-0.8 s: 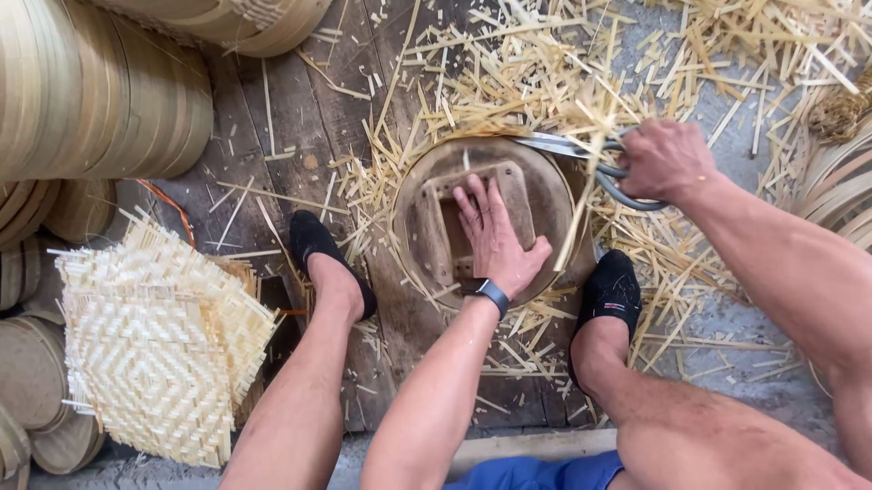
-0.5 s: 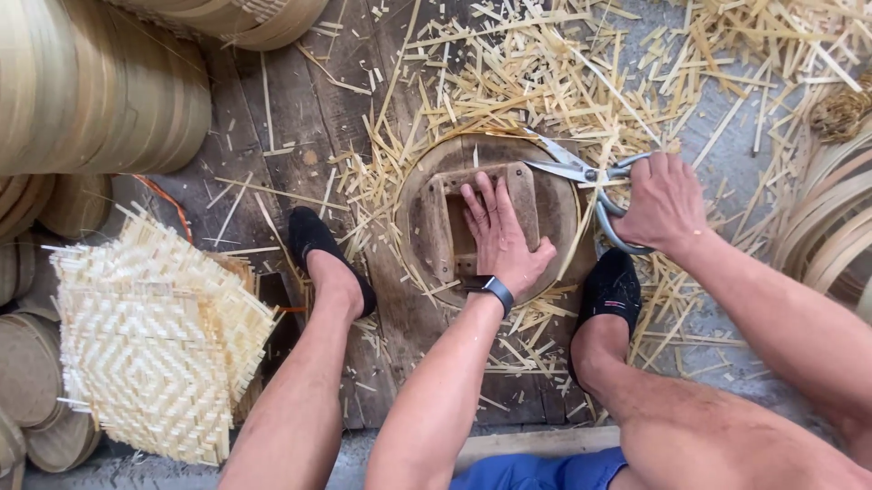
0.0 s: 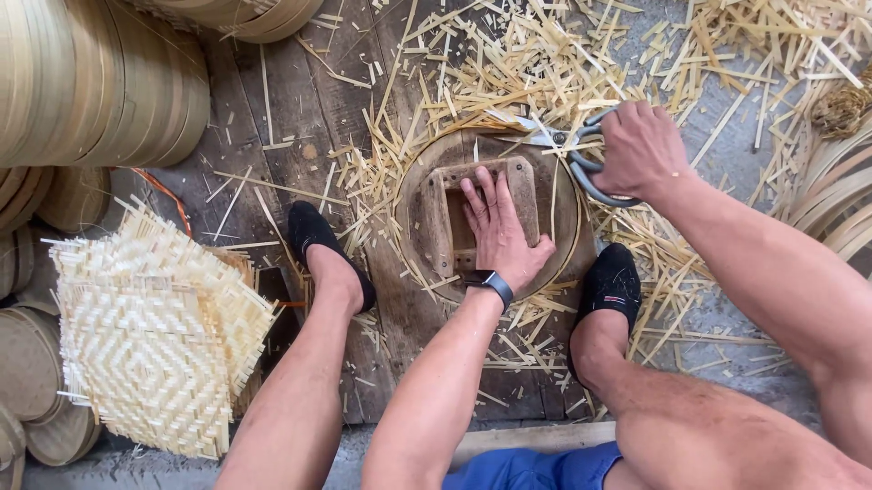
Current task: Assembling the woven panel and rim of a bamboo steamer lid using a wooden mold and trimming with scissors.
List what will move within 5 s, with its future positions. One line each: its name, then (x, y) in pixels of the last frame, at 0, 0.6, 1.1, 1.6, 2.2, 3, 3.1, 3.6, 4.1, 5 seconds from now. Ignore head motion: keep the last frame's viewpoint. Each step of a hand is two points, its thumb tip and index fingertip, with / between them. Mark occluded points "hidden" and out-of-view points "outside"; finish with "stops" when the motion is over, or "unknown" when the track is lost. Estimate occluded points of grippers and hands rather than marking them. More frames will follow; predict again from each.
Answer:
large metal scissors: (565, 140) (587, 144) (571, 140) (679, 122) stops
round wooden stool-shaped mold: (486, 216) (486, 214) (489, 219) (494, 221) (506, 226) (501, 204) (502, 203) (504, 192) (507, 193) (531, 173)
round woven bamboo steamer lid: (486, 216) (486, 215) (489, 219) (496, 220) (504, 224) (501, 204) (502, 203) (504, 192) (505, 191) (373, 118)
left hand: (546, 238)/(496, 171) (518, 262)/(524, 187) (510, 273)/(535, 220) (520, 208)/(524, 190) (550, 140)/(528, 131) (415, 193)/(408, 200) (426, 238)/(420, 243) (438, 254)/(431, 253) (417, 178)/(411, 178) (250, 157)/(272, 151)
right hand: (596, 168)/(629, 142) (616, 160)/(647, 156) (605, 161)/(630, 147) (682, 179)/(722, 141) (584, 218)/(592, 226) (598, 198)/(606, 188) (591, 220)/(602, 210) (587, 228)/(593, 226) (498, 168)/(494, 161) (602, 185)/(557, 175)

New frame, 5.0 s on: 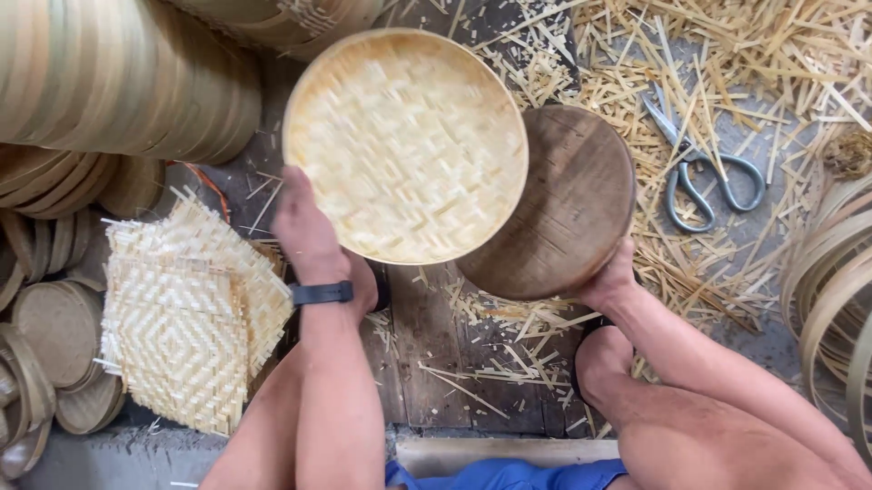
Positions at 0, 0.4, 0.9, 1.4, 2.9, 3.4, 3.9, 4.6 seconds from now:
round wooden stool-shaped mold: (545, 204) (583, 266) (555, 235) (530, 205) (494, 199) (494, 199) (494, 199) hidden
round woven bamboo steamer lid: (405, 146) (516, 183) (535, 178) outside hidden hidden hidden hidden
square woven bamboo panel: (176, 343) (176, 343) (176, 343) (176, 343) (192, 312) (186, 311) (191, 307) (447, 175)
left hand: (296, 172)/(313, 168) (413, 246)/(428, 235) (457, 264)/(478, 251) outside (204, 314)/(177, 294) (270, 333)/(200, 314) (276, 354)/(219, 327) (367, 314)/(395, 272)
right hand: (612, 219)/(570, 208) (614, 258)/(601, 256) (606, 272)/(611, 265) (604, 277)/(608, 270) (570, 271)/(559, 280) (562, 284)/(555, 287) (561, 285)/(554, 286) (647, 196)/(587, 205)

